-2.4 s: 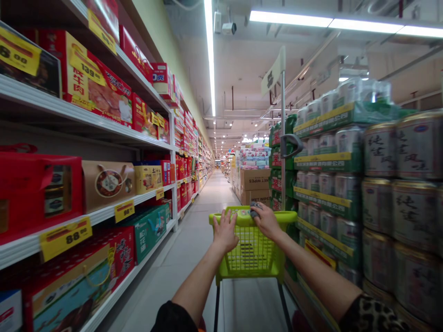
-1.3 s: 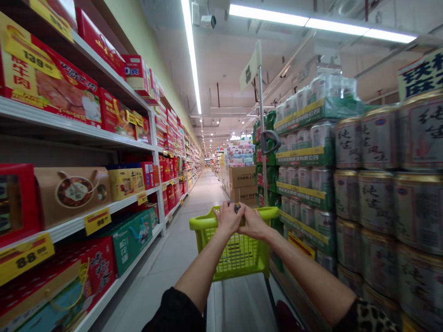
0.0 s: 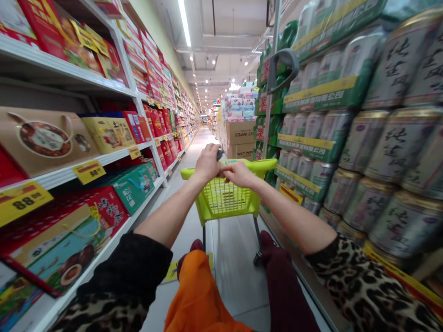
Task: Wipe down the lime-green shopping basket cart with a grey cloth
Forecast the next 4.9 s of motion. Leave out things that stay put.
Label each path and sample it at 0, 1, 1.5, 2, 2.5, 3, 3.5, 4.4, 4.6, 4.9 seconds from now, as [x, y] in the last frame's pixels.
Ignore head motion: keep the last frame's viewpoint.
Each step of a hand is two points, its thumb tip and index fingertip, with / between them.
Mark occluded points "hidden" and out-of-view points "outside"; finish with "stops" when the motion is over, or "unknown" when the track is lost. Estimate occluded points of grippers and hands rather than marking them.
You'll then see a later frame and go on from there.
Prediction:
grey cloth: [219, 154] [226, 164] [211, 167] [240, 166] [239, 165] [204, 168] [196, 168] [215, 175] [223, 179] [226, 180]
left hand: [221, 162]/[224, 148] [230, 164]/[227, 161] [215, 168]/[213, 165] [241, 169]/[240, 164] [241, 169]/[240, 163] [209, 169]/[210, 165] [200, 168]/[200, 166] [215, 174]/[213, 175] [223, 179]/[224, 178] [225, 177]/[227, 176]
right hand: [227, 169]/[219, 169] [254, 166]/[250, 153] [252, 168]/[248, 157] [253, 171]/[248, 160] [251, 174]/[247, 162] [249, 174]/[246, 162] [241, 176]/[236, 163] [256, 170]/[252, 164] [266, 167]/[262, 162] [262, 165]/[256, 163]

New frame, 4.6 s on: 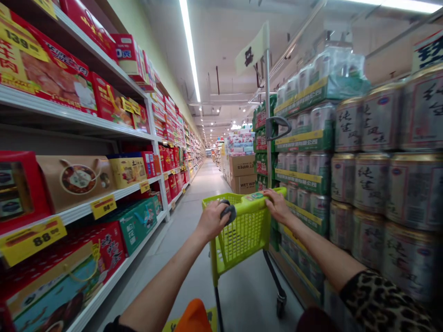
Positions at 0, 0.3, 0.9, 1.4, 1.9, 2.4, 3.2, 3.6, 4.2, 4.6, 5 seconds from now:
lime-green shopping cart: [241, 231] [237, 229] [232, 236] [233, 245] [232, 245] [228, 246] [227, 247] [223, 250] [221, 236] [226, 229] [230, 230]
grey cloth: [228, 212] [230, 213] [250, 217] [241, 225] [239, 228] [219, 232] [195, 239] [189, 249] [224, 230] [259, 211] [246, 218]
left hand: [228, 212]/[228, 211] [229, 211]/[231, 209] [249, 215]/[250, 211] [242, 224]/[242, 219] [242, 230]/[242, 223] [222, 232]/[223, 227] [194, 237]/[195, 235] [187, 250]/[190, 245] [225, 228]/[225, 225] [257, 213]/[256, 208] [245, 218]/[244, 214]
right hand: [266, 199]/[262, 196] [262, 198]/[257, 196] [277, 200]/[271, 204] [292, 204]/[286, 209] [282, 217]/[275, 211] [277, 223]/[271, 217] [287, 224]/[281, 220] [288, 228]/[284, 225] [271, 214]/[266, 210] [272, 211]/[265, 206] [268, 209]/[263, 205]

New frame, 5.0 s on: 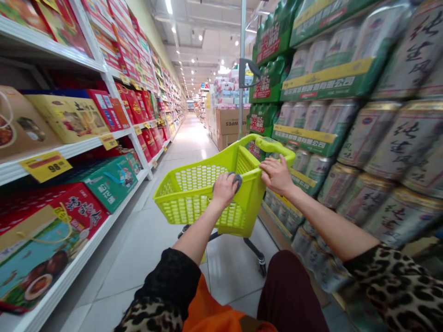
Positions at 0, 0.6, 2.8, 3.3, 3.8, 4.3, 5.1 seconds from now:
lime-green shopping cart: [218, 194] [217, 192] [200, 188] [211, 188] [215, 185] [214, 188] [213, 192]
grey cloth: [236, 181] [222, 183] hidden [219, 180] [204, 176] [269, 140] [275, 151]
left hand: [236, 181]/[234, 176] [221, 186]/[221, 179] unknown
right hand: [264, 172]/[259, 167] [245, 173]/[242, 168] [275, 178]/[266, 166] [261, 167]/[256, 158] [257, 169]/[253, 157] [272, 145]/[269, 138] [275, 158]/[268, 155]

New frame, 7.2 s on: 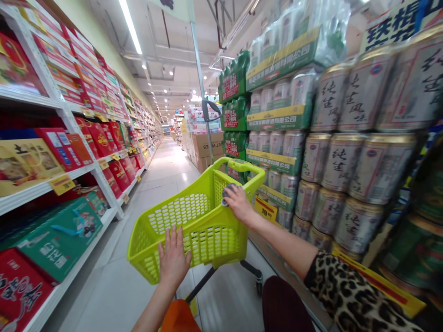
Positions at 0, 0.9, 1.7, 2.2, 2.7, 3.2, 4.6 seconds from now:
grey cloth: [228, 194] [221, 201] [191, 219] [180, 225] [182, 222] [204, 211] [206, 210]
left hand: [184, 249]/[180, 228] [183, 252]/[180, 228] [161, 263]/[154, 239] [144, 271]/[138, 246] [142, 273]/[140, 247] [156, 268]/[152, 241] [159, 266]/[153, 240]
right hand: [230, 201]/[224, 199] [225, 208]/[217, 206] [193, 228]/[187, 224] [181, 236]/[172, 234] [186, 235]/[179, 233] [209, 218]/[201, 216] [211, 218]/[203, 216]

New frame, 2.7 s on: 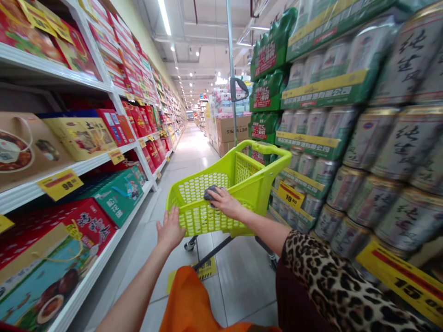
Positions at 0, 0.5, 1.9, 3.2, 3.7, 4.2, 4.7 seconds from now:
grey cloth: [210, 194] [230, 186] [232, 186] [275, 153] [246, 173] [200, 200] [181, 221]
left hand: [179, 227]/[177, 208] [189, 226]/[186, 205] [191, 225]/[187, 205] [199, 218]/[195, 198] [190, 223]/[185, 203] [183, 229]/[180, 207] [177, 218]/[175, 207]
right hand: [214, 205]/[208, 202] [235, 193]/[227, 190] [237, 193]/[229, 190] [276, 159]/[270, 158] [247, 179]/[242, 177] [208, 206]/[200, 205] [190, 222]/[178, 219]

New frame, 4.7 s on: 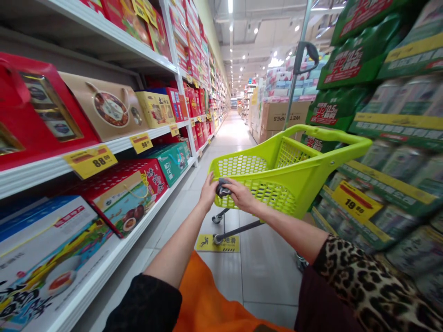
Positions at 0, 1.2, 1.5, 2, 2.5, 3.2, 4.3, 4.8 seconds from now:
grey cloth: [222, 188] [218, 184] [220, 207] [222, 205] [240, 203] [255, 208] [281, 191] [307, 178]
left hand: [219, 184]/[218, 175] [214, 212]/[209, 197] [213, 202]/[213, 199] [219, 200]/[226, 198] [222, 215]/[217, 200] unknown
right hand: [231, 192]/[220, 186] [223, 196]/[215, 195] [225, 208]/[216, 204] [227, 206]/[216, 200] [241, 213]/[236, 213] [257, 216]/[250, 216] [286, 198]/[276, 195] [313, 186]/[301, 180]

